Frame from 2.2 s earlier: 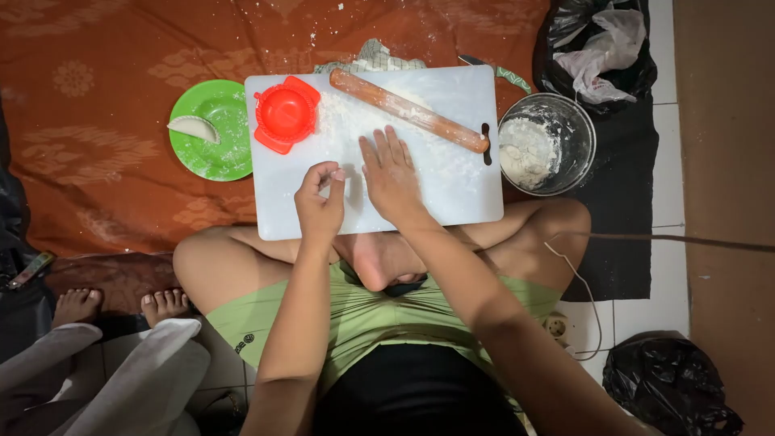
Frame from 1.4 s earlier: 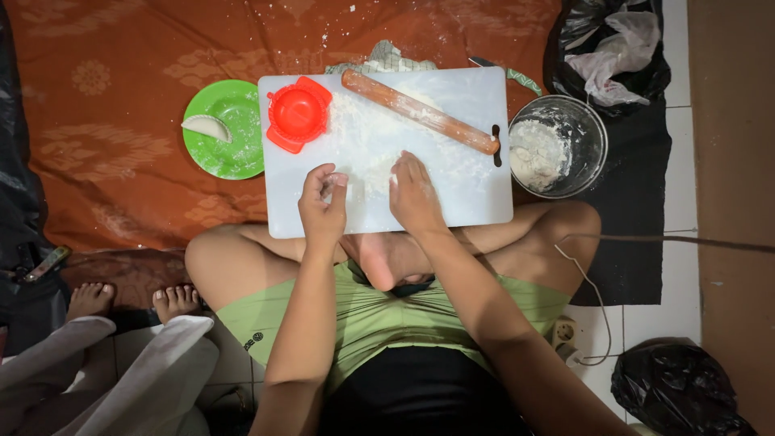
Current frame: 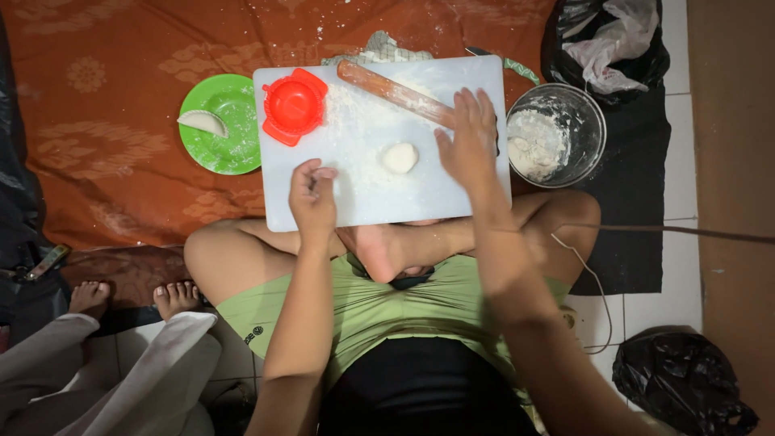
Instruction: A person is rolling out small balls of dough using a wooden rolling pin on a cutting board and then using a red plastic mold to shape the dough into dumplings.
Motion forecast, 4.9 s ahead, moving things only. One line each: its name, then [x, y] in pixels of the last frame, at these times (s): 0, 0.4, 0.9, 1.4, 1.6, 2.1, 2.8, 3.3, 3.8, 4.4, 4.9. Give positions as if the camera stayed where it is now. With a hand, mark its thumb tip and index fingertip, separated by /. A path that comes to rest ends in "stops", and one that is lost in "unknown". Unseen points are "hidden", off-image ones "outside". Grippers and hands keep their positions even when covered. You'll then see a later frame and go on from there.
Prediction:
wooden rolling pin: [412, 101] [394, 147] [394, 135] [398, 138] [400, 148] [405, 181] [398, 176] [402, 149] [408, 178] [443, 141] [466, 128]
piece of white dough: [400, 157] [400, 157] [394, 150] [397, 150] [398, 154] [398, 166] [402, 174] [404, 157] [402, 161] [408, 172] [413, 180]
left hand: [328, 172]/[320, 161] [345, 161]/[337, 153] [371, 101]/[338, 69] [373, 114]/[345, 83] [374, 130]/[345, 99] [379, 186]/[357, 160] [384, 167]/[368, 135] [387, 117]/[360, 82] [393, 178]/[359, 144] [413, 208]/[404, 174] [398, 167]/[404, 168]
right hand: [437, 132]/[457, 97] [439, 161]/[437, 151] [425, 115]/[435, 88] [424, 105]/[444, 86] [425, 127]/[445, 98] [428, 190]/[446, 160] [429, 160]/[440, 134] [437, 104]/[451, 85] [443, 169]/[441, 146] [473, 173]/[485, 153] [487, 168]/[501, 149]

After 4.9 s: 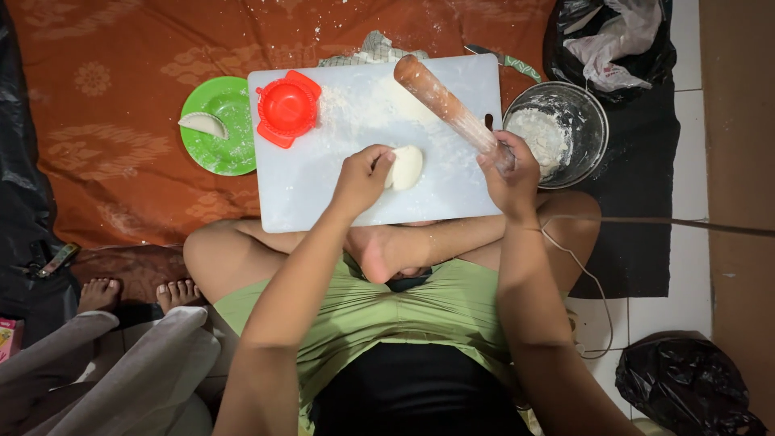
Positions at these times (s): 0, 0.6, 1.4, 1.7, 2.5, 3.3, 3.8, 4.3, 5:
wooden rolling pin: [455, 114] [396, 177] [391, 144] [394, 171] [452, 121] [459, 127] [436, 147] [403, 162] [404, 143]
piece of white dough: [404, 167] [390, 171] [382, 163] [384, 157] [388, 135] [385, 109] [402, 157] [400, 147] [405, 136]
left hand: [389, 155]/[396, 157] [379, 156]/[351, 122] [365, 108]/[340, 75] [367, 157]/[348, 126] [397, 155]/[398, 139] [396, 127]/[407, 110] [344, 163]/[328, 143] [381, 130]/[362, 107] [384, 109]/[360, 77]
right hand: [478, 155]/[493, 136] [418, 177]/[422, 147] [411, 119]/[421, 98] [420, 191]/[413, 163] [493, 156]/[494, 134] [491, 160]/[498, 140] [472, 166]/[471, 153] [419, 150]/[422, 111] [434, 101]/[446, 65]

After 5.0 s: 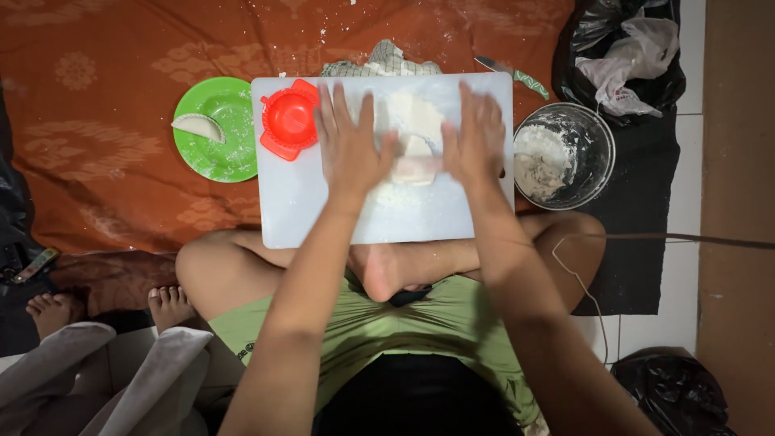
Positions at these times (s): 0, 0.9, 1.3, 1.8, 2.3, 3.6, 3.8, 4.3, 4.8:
wooden rolling pin: [412, 166] [406, 129] [409, 134] [408, 186] [483, 137] [411, 207] [405, 180] [409, 163] [412, 151]
piece of white dough: [414, 160] [408, 155] [410, 159] [409, 162] [411, 171] [409, 187] [403, 191] [406, 177] [408, 169]
left hand: [394, 132]/[369, 96] [382, 61]/[359, 35] [388, 78]/[371, 48] [401, 186]/[380, 149] [373, 155]/[366, 143] [393, 179]/[363, 142] [378, 125]/[351, 93] [380, 102]/[348, 68] [385, 92]/[353, 57]
right hand: [445, 123]/[460, 86] [430, 54]/[447, 35] [437, 66]/[453, 42] [433, 179]/[448, 149] [499, 173]/[520, 163] [431, 200]/[444, 163] [435, 138]/[450, 102] [444, 117]/[465, 85] [446, 100]/[463, 66]

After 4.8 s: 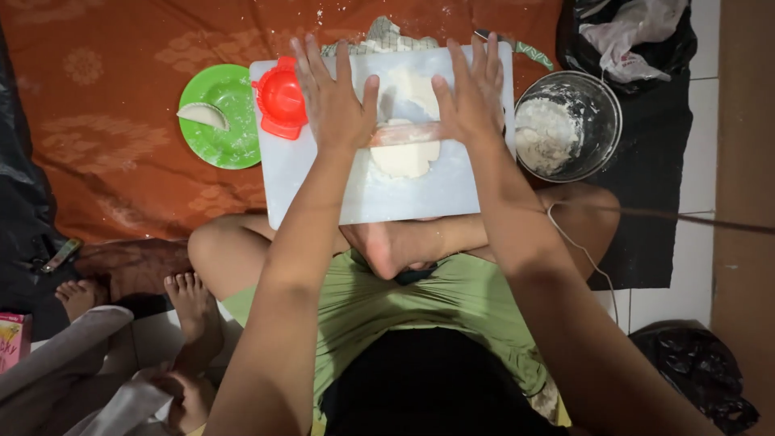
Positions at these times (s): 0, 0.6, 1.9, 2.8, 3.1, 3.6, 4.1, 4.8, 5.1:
wooden rolling pin: [406, 133] [405, 141] [405, 159] [403, 117] [410, 167] [453, 139] [488, 116] [515, 108] [498, 113]
piece of white dough: [403, 151] [404, 155] [396, 152] [402, 152] [401, 155] [412, 165] [416, 165] [411, 184] [410, 184]
left hand: [375, 75]/[341, 42] [371, 86]/[333, 56] [382, 146]/[348, 111] [372, 58]/[339, 24] [388, 167]/[361, 132] [357, 152]/[344, 134] [397, 141]/[387, 137] [402, 174]/[397, 166] [446, 208]/[435, 189]
right hand: [435, 79]/[451, 44] [438, 86]/[454, 52] [430, 138]/[446, 96] [426, 47]/[450, 14] [439, 146]/[448, 116] [485, 167]/[500, 150] [509, 165]/[523, 147] [527, 163]/[543, 148] [520, 161]/[540, 144]

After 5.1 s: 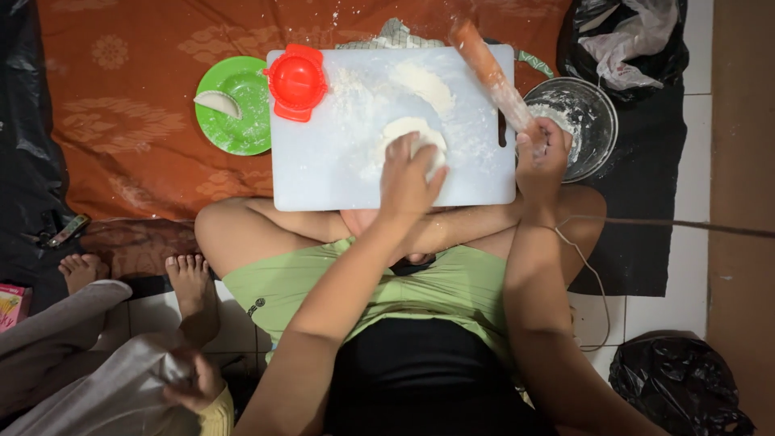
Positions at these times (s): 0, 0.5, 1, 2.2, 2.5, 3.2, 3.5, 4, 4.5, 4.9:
wooden rolling pin: [499, 87] [419, 177] [418, 159] [413, 149] [412, 107] [421, 157] [473, 99] [481, 97] [498, 86] [420, 149]
piece of white dough: [412, 139] [417, 150] [413, 142] [408, 133] [408, 134] [416, 132] [420, 135] [411, 126] [424, 118] [398, 138]
left hand: [444, 169]/[435, 150] [411, 159]/[388, 126] [406, 144]/[378, 108] [398, 139]/[372, 102] [401, 54]/[376, 13] [403, 166]/[380, 127] [429, 189]/[417, 144] [426, 157]/[448, 141] [406, 106]/[408, 103] [362, 139]/[345, 115]
right hand: [518, 134]/[537, 119] [446, 189]/[448, 171] [447, 148]/[451, 108] [435, 142]/[448, 108] [440, 49]/[451, 23] [451, 168]/[449, 145] [495, 146]/[513, 122] [503, 142]/[520, 123] [514, 137]/[538, 121] [461, 159]/[459, 150]

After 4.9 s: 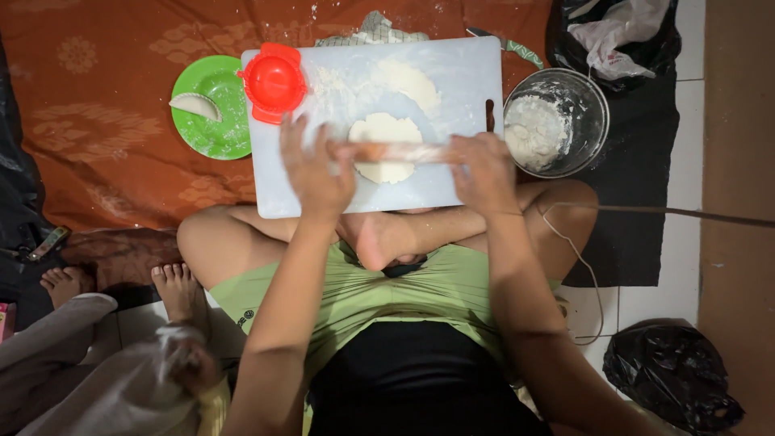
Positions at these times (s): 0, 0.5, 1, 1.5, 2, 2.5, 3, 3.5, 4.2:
wooden rolling pin: [409, 153] [391, 125] [389, 126] [389, 134] [392, 132] [387, 128] [386, 97] [386, 146] [387, 161]
piece of white dough: [385, 145] [385, 143] [381, 142] [384, 142] [387, 140] [382, 137] [383, 127] [381, 134] [384, 148]
left hand: [349, 148]/[330, 125] [369, 78]/[345, 46] [366, 87]/[338, 48] [370, 124]/[341, 82] [369, 110]/[335, 74] [363, 108]/[327, 77] [350, 37]/[319, 17] [358, 143]/[316, 113] [372, 171]/[329, 134]
right hand: [452, 161]/[450, 152] [420, 83]/[429, 45] [420, 85]/[429, 47] [423, 87]/[434, 55] [427, 104]/[433, 67] [416, 94]/[428, 57] [407, 28]/outside [410, 135]/[434, 102] [416, 154]/[437, 120]

